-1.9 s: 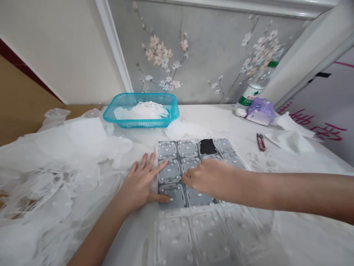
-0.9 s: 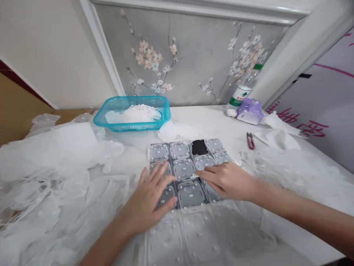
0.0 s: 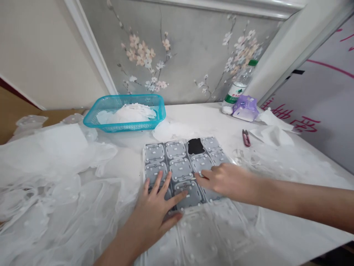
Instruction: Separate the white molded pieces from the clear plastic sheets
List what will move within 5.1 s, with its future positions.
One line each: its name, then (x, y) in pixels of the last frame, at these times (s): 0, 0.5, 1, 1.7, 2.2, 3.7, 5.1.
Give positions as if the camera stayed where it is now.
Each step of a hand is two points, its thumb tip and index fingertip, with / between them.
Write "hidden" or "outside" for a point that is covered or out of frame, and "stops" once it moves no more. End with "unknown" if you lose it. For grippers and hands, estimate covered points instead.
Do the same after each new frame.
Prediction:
left hand: (179, 214)/(187, 192) (180, 214)/(187, 192) (172, 206)/(185, 193) (207, 193)/(213, 181) (207, 193)/(212, 181) (223, 166)/(223, 155) (221, 166)/(222, 155)
right hand: (218, 178)/(200, 177) (211, 175)/(201, 176) (227, 162)/(218, 162) (235, 170)/(222, 170) (235, 170)/(220, 169) (236, 145)/(228, 144) (245, 141)/(229, 142)

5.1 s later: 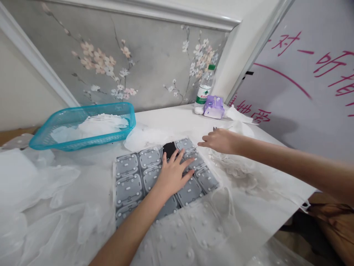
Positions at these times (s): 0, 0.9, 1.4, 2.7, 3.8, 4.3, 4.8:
right hand: (212, 142)/(200, 145) (204, 145)/(196, 146) (212, 141)/(203, 144) (206, 147)/(195, 147) (212, 163)/(214, 162) (214, 163)/(213, 162) (220, 159)/(218, 158)

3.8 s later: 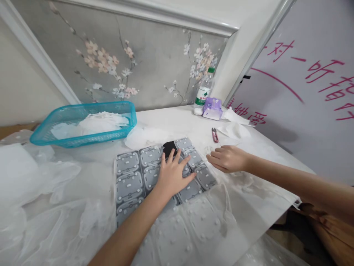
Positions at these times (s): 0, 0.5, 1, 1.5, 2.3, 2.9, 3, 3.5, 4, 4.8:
translucent plastic sheet with white molded pieces: (170, 201) (170, 201) (170, 201) (170, 201) (170, 201) (170, 201) (170, 201) (170, 201) (170, 196) (167, 191)
thin pale stick tool: hidden hidden hidden hidden hidden hidden hidden hidden (214, 135) (229, 169)
left hand: (196, 173)/(190, 157) (196, 173)/(190, 156) (196, 173)/(190, 156) (205, 189)/(206, 174) (202, 187)/(203, 174) (201, 188)/(204, 174) (201, 188)/(204, 174) (201, 188)/(203, 174) (198, 175)/(194, 168) (203, 180)/(196, 162)
right hand: (211, 161)/(213, 161) (213, 162)/(211, 161) (218, 157)/(216, 156) (218, 155)/(221, 156) (211, 160)/(215, 161) (218, 157)/(218, 159) (218, 157)/(219, 159) (209, 160)/(212, 163) (223, 141)/(214, 137) (219, 161)/(230, 172)

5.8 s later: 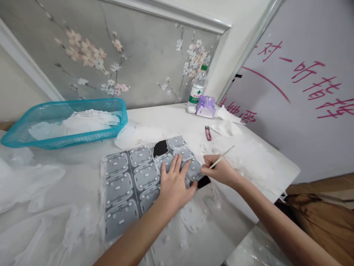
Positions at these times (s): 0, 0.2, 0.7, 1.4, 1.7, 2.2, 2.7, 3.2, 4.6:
thin pale stick tool: (218, 160) (218, 164) (222, 156) (225, 169) (212, 177) (205, 181) (206, 179) (208, 167) (182, 190)
left hand: (196, 180)/(190, 161) (196, 180)/(190, 162) (196, 180)/(190, 162) (186, 210)/(184, 179) (184, 209)/(182, 174) stops
right hand: (204, 169)/(213, 168) (205, 171)/(213, 170) (207, 165)/(215, 165) (202, 171)/(214, 178) (191, 182)/(202, 187) (187, 184)/(197, 189) (190, 187)/(200, 185) (191, 177)/(201, 177) (159, 196)/(173, 201)

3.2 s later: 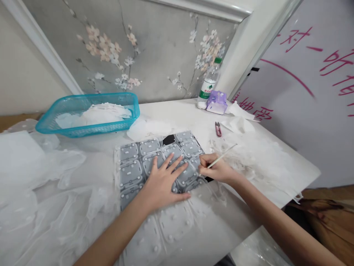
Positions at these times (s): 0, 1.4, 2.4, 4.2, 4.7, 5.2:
thin pale stick tool: (218, 160) (191, 179) (189, 189) (195, 177) stops
right hand: (200, 168)/(210, 169) (169, 183)/(182, 188) (164, 193)/(178, 195) (174, 185)/(186, 182) (174, 182)/(185, 180) (174, 186)/(184, 183)

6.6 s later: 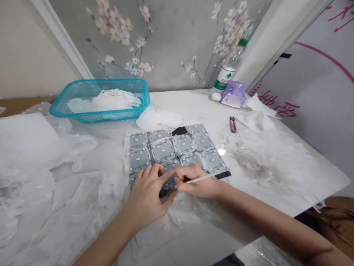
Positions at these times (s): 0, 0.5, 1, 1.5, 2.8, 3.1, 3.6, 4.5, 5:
translucent plastic sheet with white molded pieces: (174, 172) (175, 174) (173, 176) hidden (175, 179) (176, 180) (175, 175) (173, 168) (168, 172)
thin pale stick tool: (202, 177) (211, 164) (169, 185) (171, 185) (169, 181) (166, 179) (170, 176) (165, 137) (184, 166)
left hand: (172, 189)/(177, 174) (148, 210)/(154, 173) (148, 215)/(152, 169) unknown
right hand: (178, 184)/(189, 182) (180, 171)/(192, 174) (142, 200)/(153, 199) (143, 197)/(154, 197) (150, 202)/(157, 198) (147, 201)/(154, 198) (149, 194)/(161, 190) (155, 135)/(158, 137) (155, 157)/(156, 146)

